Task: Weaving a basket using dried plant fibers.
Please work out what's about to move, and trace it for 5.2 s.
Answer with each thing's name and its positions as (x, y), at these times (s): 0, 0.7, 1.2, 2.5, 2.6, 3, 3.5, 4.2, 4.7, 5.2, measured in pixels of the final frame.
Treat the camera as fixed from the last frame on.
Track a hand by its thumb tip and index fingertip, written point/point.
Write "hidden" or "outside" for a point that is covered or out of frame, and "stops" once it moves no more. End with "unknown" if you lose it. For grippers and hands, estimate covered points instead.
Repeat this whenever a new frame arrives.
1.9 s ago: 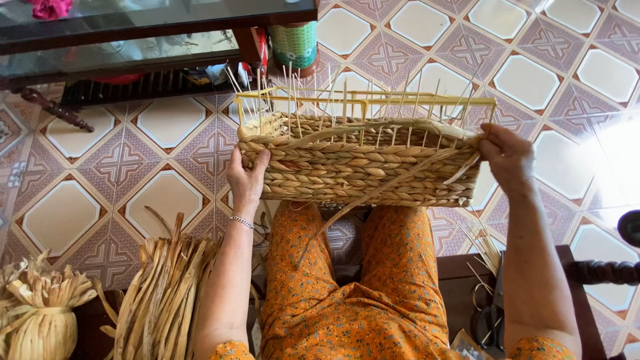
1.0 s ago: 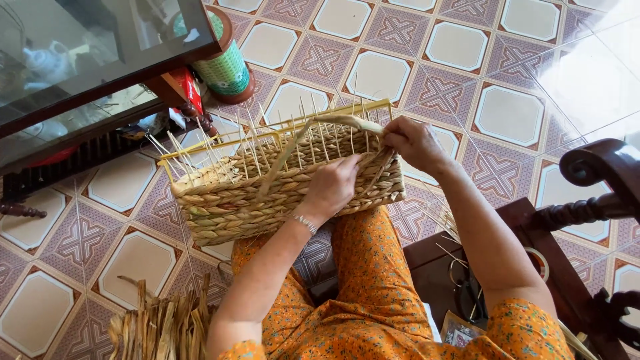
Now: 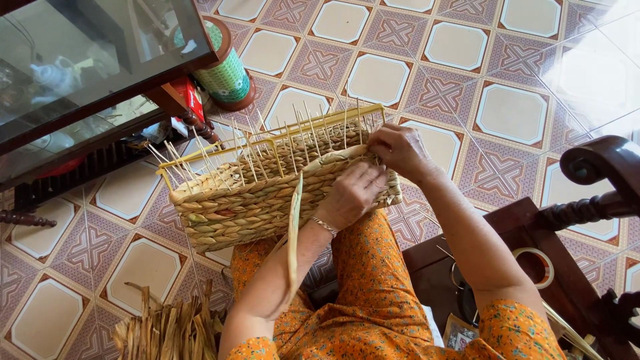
left hand: (380, 178)/(386, 169) (325, 174)/(323, 171) (324, 169)/(316, 170) (311, 152)/(314, 146) (329, 158)/(329, 152) (350, 146)/(351, 139) (343, 158)/(356, 162) (351, 174)/(331, 138) (318, 178)/(317, 175) (255, 200)/(254, 180)
right hand: (371, 141)/(372, 141) (386, 145)/(389, 137) (387, 150)/(392, 143) (372, 169)/(362, 152) (368, 161)/(367, 153) (372, 160)/(368, 149) (368, 149)/(369, 146) (367, 157)/(362, 158) (366, 143)/(369, 143) (364, 143)/(368, 127)

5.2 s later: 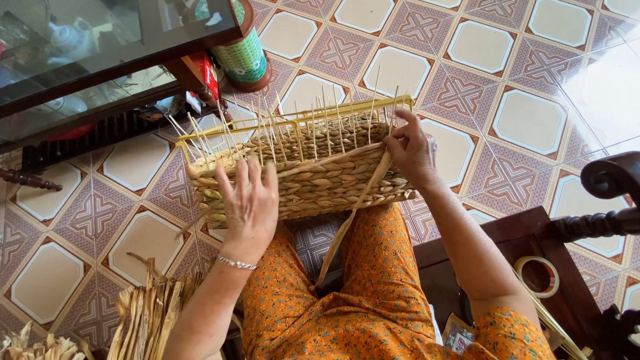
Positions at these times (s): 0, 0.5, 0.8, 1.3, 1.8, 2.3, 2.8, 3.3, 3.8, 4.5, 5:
woven rectangular basket with yellow wire frame: (300, 165) (298, 166) (298, 167) (298, 168) (300, 166) (298, 167) (299, 168) (301, 169) (299, 167) (310, 175) (317, 162)
left hand: (273, 183)/(275, 163) (336, 169)/(335, 164) (362, 153)/(361, 147) (351, 139)/(361, 146) (333, 157)/(329, 146) (346, 190)/(330, 169) (332, 154)/(332, 151) (355, 138)/(355, 141) (340, 156)/(339, 143) (206, 201)/(198, 197) (193, 280)/(190, 283)
right hand: (387, 138)/(393, 121) (382, 147)/(374, 140) (381, 144)/(379, 141) (377, 146)/(378, 143) (373, 151)/(371, 150) (368, 134)/(377, 129) (361, 154)/(361, 148) (370, 146)/(368, 144) (357, 151)/(361, 153) (369, 139)/(368, 138) (375, 132)/(377, 131)

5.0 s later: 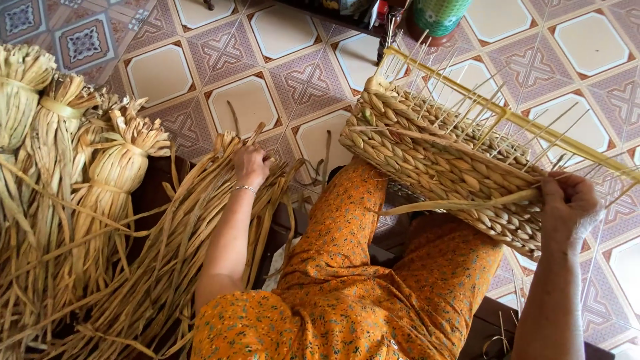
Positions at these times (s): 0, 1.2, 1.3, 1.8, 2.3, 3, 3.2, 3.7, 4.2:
long dried plant fiber strand: hidden (322, 166) (346, 157) (394, 165) (389, 164) (395, 164) (364, 163) (371, 166) (455, 116)
left hand: (271, 164)/(266, 164) (392, 138)/(394, 129) (450, 155)/(451, 152) (522, 186)/(526, 180) (520, 178)/(513, 176) (447, 211)/(452, 190) (453, 167)/(455, 161) (490, 156)/(499, 149) (509, 188)/(513, 189)
right hand: (548, 180)/(550, 181) (549, 188)/(554, 184) (547, 194)/(552, 191) (539, 198)/(549, 200) (539, 192)/(543, 196) (528, 172)/(539, 168) (516, 178)/(517, 171) (521, 182)/(517, 181) (514, 168)/(513, 172)

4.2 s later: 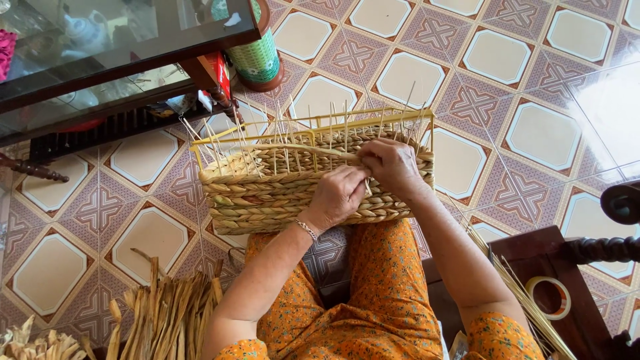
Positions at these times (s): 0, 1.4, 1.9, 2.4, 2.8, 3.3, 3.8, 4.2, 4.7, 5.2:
long dried plant fiber strand: (290, 148) (229, 175) (245, 159) (245, 189) (228, 215) (230, 212) (227, 213) (229, 215) (246, 141) (243, 215)
left hand: (362, 175)/(366, 174) (311, 139)/(311, 140) (340, 149)/(340, 158) (343, 182)/(347, 179) (298, 182)/(294, 185) (335, 197)/(313, 180) (303, 164)/(305, 156) (319, 167)/(321, 175) (330, 176)/(335, 188) (309, 174)/(304, 169)
right hand: (360, 154)/(363, 155) (350, 163)/(348, 160) (357, 160)/(356, 159) (348, 157)/(349, 158) (347, 155)/(353, 162) (346, 149)/(347, 138) (336, 172)/(334, 162) (343, 161)/(346, 161) (339, 157)/(340, 151) (337, 156)/(343, 160)

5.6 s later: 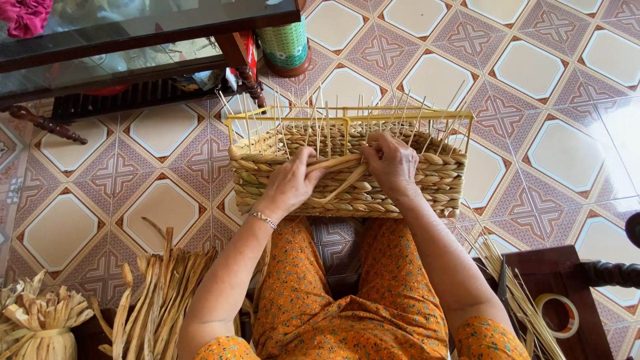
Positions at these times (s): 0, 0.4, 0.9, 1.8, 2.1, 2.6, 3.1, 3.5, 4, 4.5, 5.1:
woven rectangular basket with yellow wire frame: (348, 166) (351, 167) (351, 167) (350, 167) (352, 168) (349, 167) (349, 164) (348, 165) (345, 165) (354, 165) (369, 173)
long dried plant fiber strand: (268, 243) (265, 255) (275, 149) (286, 185) (289, 191) (298, 210) (367, 136) (434, 133) (411, 131) (402, 132) (328, 162)
left hand: (325, 172)/(317, 165) (308, 189)/(300, 190) (348, 160)/(354, 151) (343, 144)/(342, 141) (349, 141)/(345, 139) (340, 155)/(337, 150) (310, 151)/(312, 154) (297, 149)/(304, 154) (296, 151)/(300, 158) (300, 165)/(306, 160) (271, 184)/(281, 183)
right hand: (363, 147)/(369, 142) (360, 153)/(357, 146) (364, 143)/(366, 136) (360, 143)/(362, 122) (370, 133)/(368, 131) (365, 139)/(366, 137) (398, 118)/(386, 121) (441, 146)/(471, 129) (462, 141)/(471, 139) (471, 139)/(485, 134) (490, 138)/(511, 128)

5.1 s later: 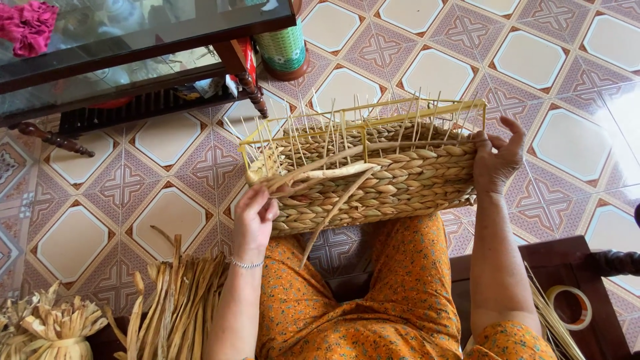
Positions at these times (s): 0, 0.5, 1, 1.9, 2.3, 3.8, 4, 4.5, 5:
long dried plant fiber strand: (320, 163) (299, 179) (287, 197) (230, 209) (243, 212) (245, 246) (234, 252) (248, 150) (257, 175)
left hand: (264, 188)/(275, 186) (261, 179)/(266, 179) (231, 193)/(252, 202) (298, 166)/(298, 163) (337, 174)/(339, 171) (330, 197)/(322, 169) (311, 185)/(312, 183) (327, 156)/(328, 152) (325, 170)/(334, 172)
right hand: (482, 130)/(503, 119) (473, 127)/(483, 121) (473, 126)/(479, 122) (354, 165)/(348, 152) (359, 157)/(358, 153) (343, 147)/(339, 141) (345, 153)/(339, 149) (346, 156)/(345, 156) (338, 155)/(338, 152)

